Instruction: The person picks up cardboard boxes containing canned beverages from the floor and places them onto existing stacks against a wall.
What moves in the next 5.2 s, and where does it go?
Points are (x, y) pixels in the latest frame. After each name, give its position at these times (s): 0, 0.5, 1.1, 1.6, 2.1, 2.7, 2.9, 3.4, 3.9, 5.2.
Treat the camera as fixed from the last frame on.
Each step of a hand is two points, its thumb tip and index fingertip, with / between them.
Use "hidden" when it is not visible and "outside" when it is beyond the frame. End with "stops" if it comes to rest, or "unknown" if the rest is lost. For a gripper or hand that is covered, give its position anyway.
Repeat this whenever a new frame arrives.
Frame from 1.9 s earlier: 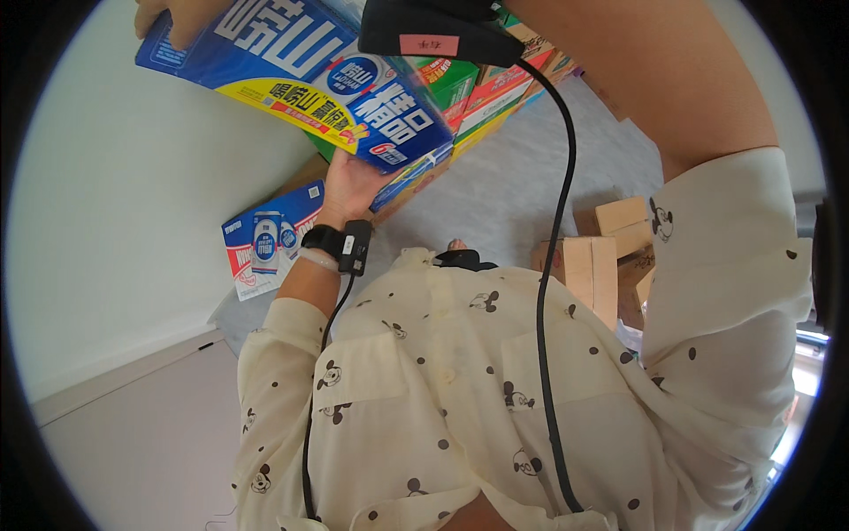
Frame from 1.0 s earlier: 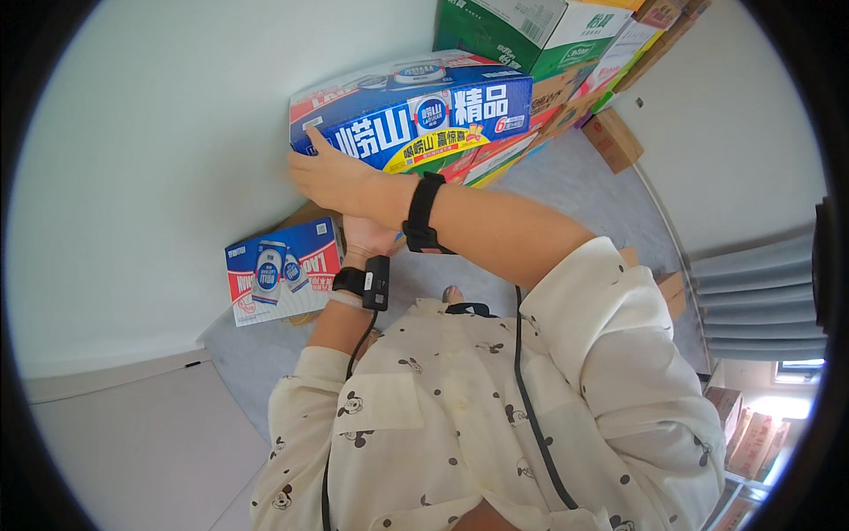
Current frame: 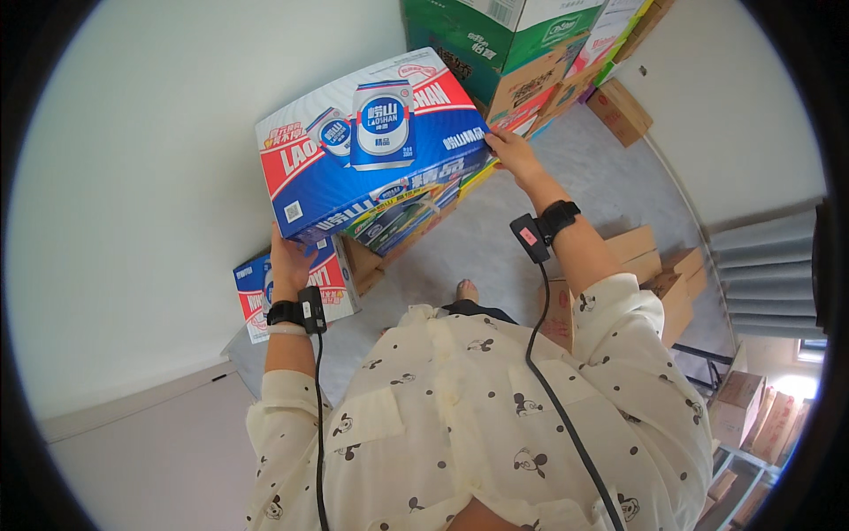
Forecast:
blue, red and white Laoshan beer box: (371, 143) (382, 109) (372, 114) (375, 126) (375, 131) (372, 133) (409, 158) stops
blue, red and white Laoshan beer box: (287, 289) (287, 289) (287, 289) (287, 289) (287, 289) (287, 289) (287, 289) (287, 289) (287, 289) (197, 311)
left hand: (276, 223)/(295, 216) (312, 187)/(329, 182) (302, 186)/(323, 182) (338, 196)/(319, 185) (341, 199)/(326, 186) (343, 214)/(314, 184) (329, 239)/(301, 221) (305, 340)/(312, 335) (261, 348)/(247, 339) (236, 403)/(236, 400)
right hand: (486, 136)/(486, 138) (482, 85)/(488, 71) (473, 93)/(475, 71) (483, 96)/(483, 71) (486, 99)/(484, 74) (478, 93)/(478, 65) (482, 103)/(479, 77) (377, 238)/(362, 225) (359, 298)/(369, 281) (274, 302)/(273, 276)

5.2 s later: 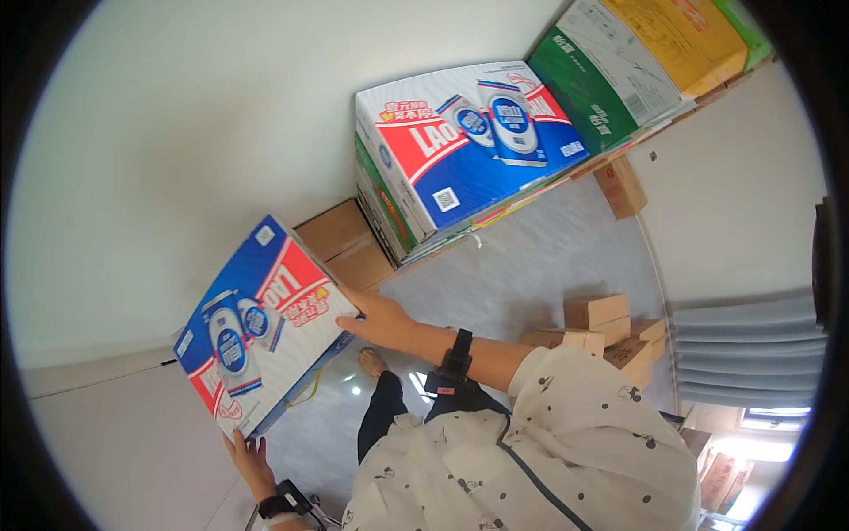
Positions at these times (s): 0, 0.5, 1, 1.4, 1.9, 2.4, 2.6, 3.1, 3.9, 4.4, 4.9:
blue, red and white Laoshan beer box: (263, 329) (358, 296) (576, 147) (543, 123) (537, 124) (531, 122) (522, 125) (514, 130) (514, 126) (508, 124) (509, 114)
left hand: (236, 434)/(228, 427) (271, 487)/(240, 455) (493, 300)/(434, 256) (525, 207)/(472, 175) (485, 212)/(447, 160) (488, 213)/(443, 158) (481, 216)/(435, 164) (466, 228)/(424, 173) (459, 229)/(427, 172) (455, 232)/(407, 177) (441, 309)/(420, 290)
right hand: (343, 323)/(340, 288) (551, 317)/(553, 235) (681, 165)/(668, 140) (640, 134)/(624, 121) (662, 180)/(656, 163) (654, 259)/(649, 244) (646, 259)/(639, 243) (641, 260)/(635, 244) (652, 279)/(644, 266) (652, 285)/(644, 274) (620, 310)/(612, 307)

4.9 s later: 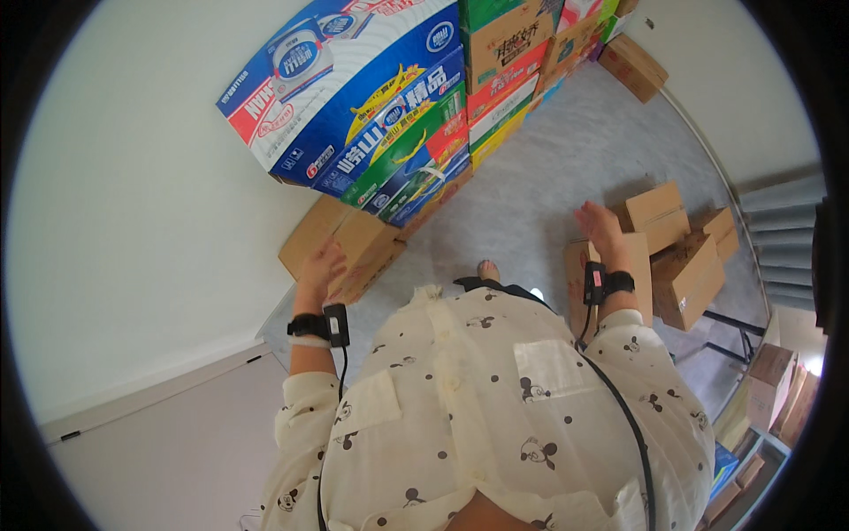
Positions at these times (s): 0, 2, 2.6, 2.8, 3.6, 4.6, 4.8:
left hand: (335, 248)/(332, 238) (391, 400)/(392, 393) (380, 409)/(382, 399) (376, 411)/(378, 402) (369, 414)/(371, 405) (377, 392)/(379, 382) (385, 386)/(386, 378)
right hand: (592, 204)/(585, 203) (547, 467)/(545, 463) (544, 464)/(540, 460) (542, 465)/(538, 461) (531, 470)/(529, 466) (524, 468)/(522, 464) (519, 474)/(517, 471)

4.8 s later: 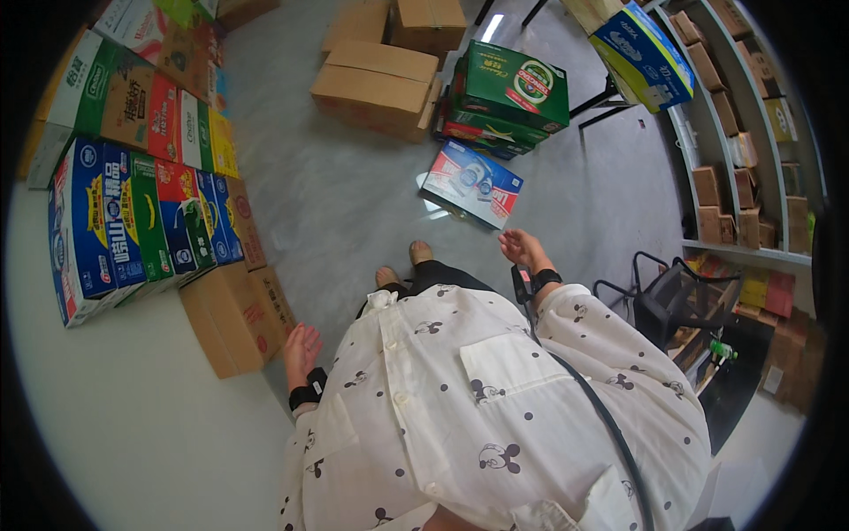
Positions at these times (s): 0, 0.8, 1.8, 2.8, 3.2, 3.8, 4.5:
blue, red and white Laoshan beer box: (472, 185) (472, 185) (472, 185) (470, 171) (470, 167) (504, 169) (540, 149)
left hand: (300, 329)/(303, 324) (335, 264)/(336, 263) (476, 167)/(470, 166) (434, 169)/(422, 166) (439, 163)/(429, 162) (461, 167)/(449, 173) (490, 162)/(469, 165)
right hand: (510, 232)/(506, 234) (553, 252)/(548, 253) (574, 227)/(569, 229) (496, 198)/(498, 206) (508, 192)/(510, 201) (565, 183)/(565, 188) (614, 158)/(613, 160)

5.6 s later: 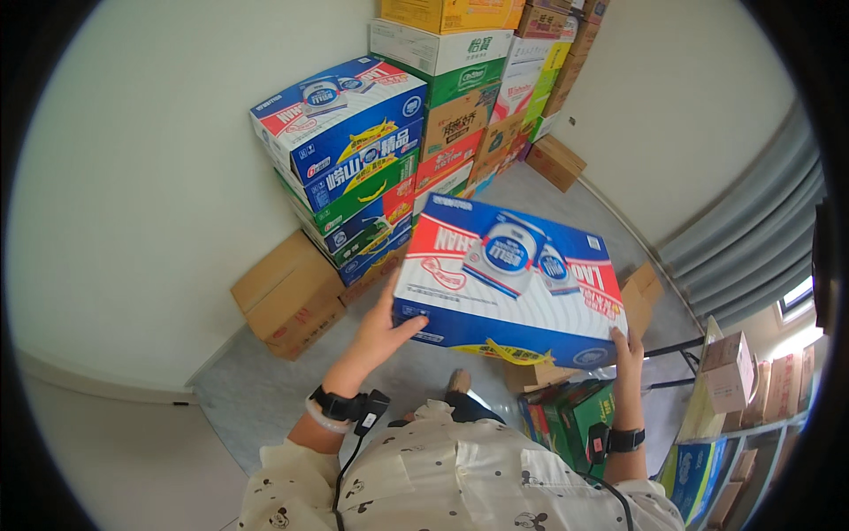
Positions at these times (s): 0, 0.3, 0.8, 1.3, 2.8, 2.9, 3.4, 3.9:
blue, red and white Laoshan beer box: (509, 280) (468, 169) (394, 64) (354, 72) (341, 74) (341, 73) (346, 72) (361, 70)
left hand: (423, 321)/(406, 271) (371, 253)/(349, 198) (309, 116)/(270, 95) (300, 114)/(269, 98) (309, 133)/(282, 109) (309, 135)/(280, 109) (310, 167)/(277, 160) (314, 172)/(292, 155)
right hand: (618, 330)/(617, 322) (593, 220)/(589, 213) (491, 67)/(480, 65) (429, 35)/(421, 40) (422, 42)/(417, 36) (423, 42)/(418, 37) (434, 49)/(429, 36) (459, 72)/(451, 53)

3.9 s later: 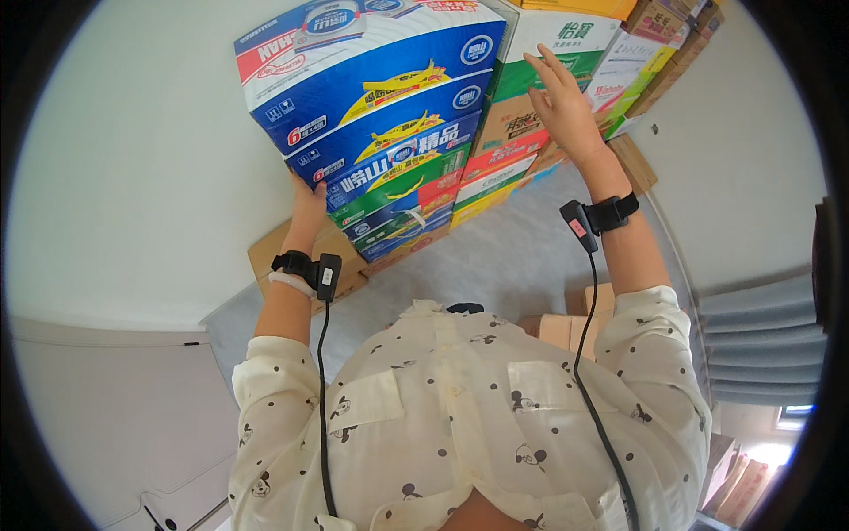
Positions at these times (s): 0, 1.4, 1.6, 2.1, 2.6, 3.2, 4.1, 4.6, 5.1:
green Tsingtao beer box: (562, 455) (562, 455) (562, 455) (562, 455) (562, 455) (562, 455) (568, 457) (577, 468) (599, 468)
left hand: (321, 183)/(295, 157) (363, 332)/(366, 331) (382, 354)/(383, 350) (449, 411)/(442, 401) (512, 449)/(507, 443) (543, 439)/(538, 434) (572, 449)/(570, 436) (603, 450)/(591, 442) (606, 473)/(601, 462)
right hand: (536, 92)/(531, 59) (530, 409)/(524, 407) (523, 456)/(518, 453) (543, 499)/(538, 494) (541, 530)/(538, 526) (540, 523)/(537, 521) (563, 502)/(558, 502) (598, 513)/(587, 516) (609, 525)/(600, 527)

